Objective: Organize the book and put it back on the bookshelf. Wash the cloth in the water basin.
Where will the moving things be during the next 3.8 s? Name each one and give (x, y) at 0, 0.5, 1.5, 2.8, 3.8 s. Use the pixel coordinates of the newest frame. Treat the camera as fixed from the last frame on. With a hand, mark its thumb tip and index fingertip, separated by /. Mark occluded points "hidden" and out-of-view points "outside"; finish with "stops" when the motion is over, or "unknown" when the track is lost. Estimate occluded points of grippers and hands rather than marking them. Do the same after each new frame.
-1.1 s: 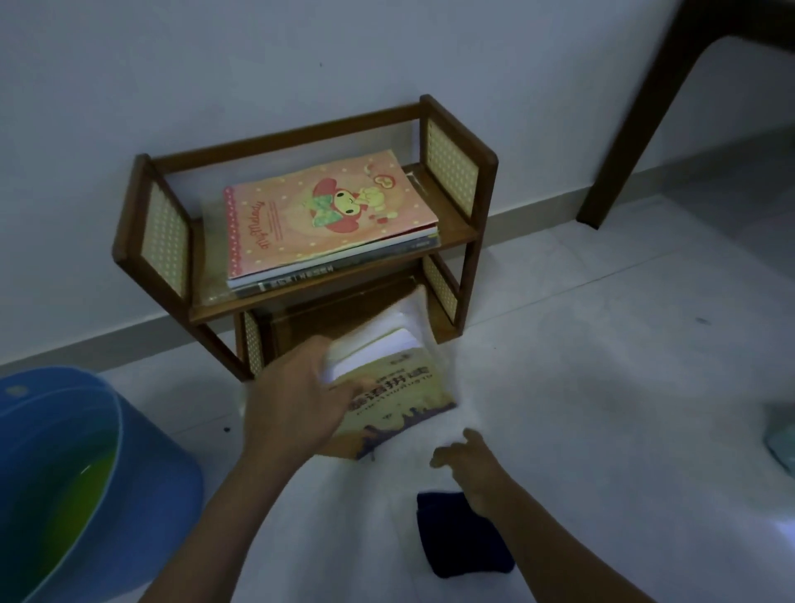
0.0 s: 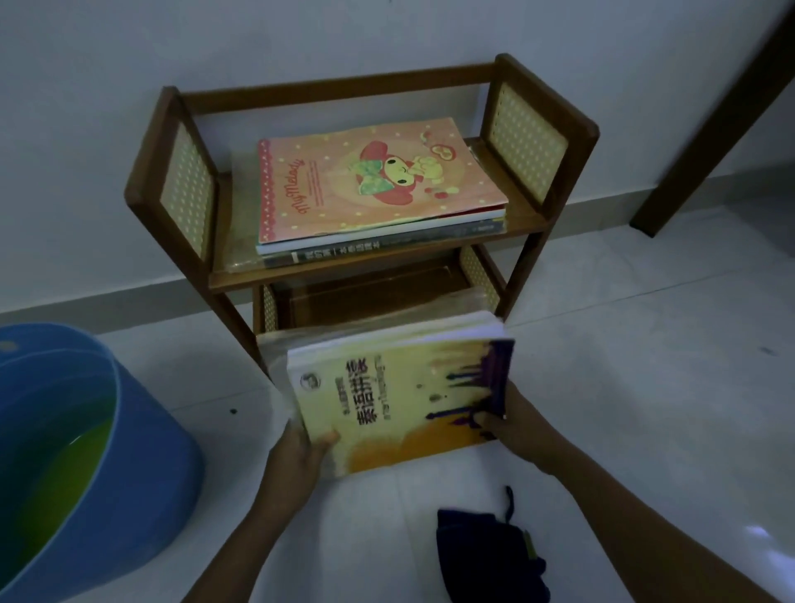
yellow book in clear plastic sleeve: (395, 395) (388, 341) (389, 315) stops
dark navy cloth: (489, 559) (489, 559) (489, 559) outside (16, 574)
left hand: (333, 432)/(327, 424) (339, 358)/(335, 374) (346, 388)/(326, 369) outside (19, 589)/(4, 544)
right hand: (479, 413)/(477, 384) (456, 348)/(459, 339) (463, 386)/(477, 348) outside outside/(4, 568)

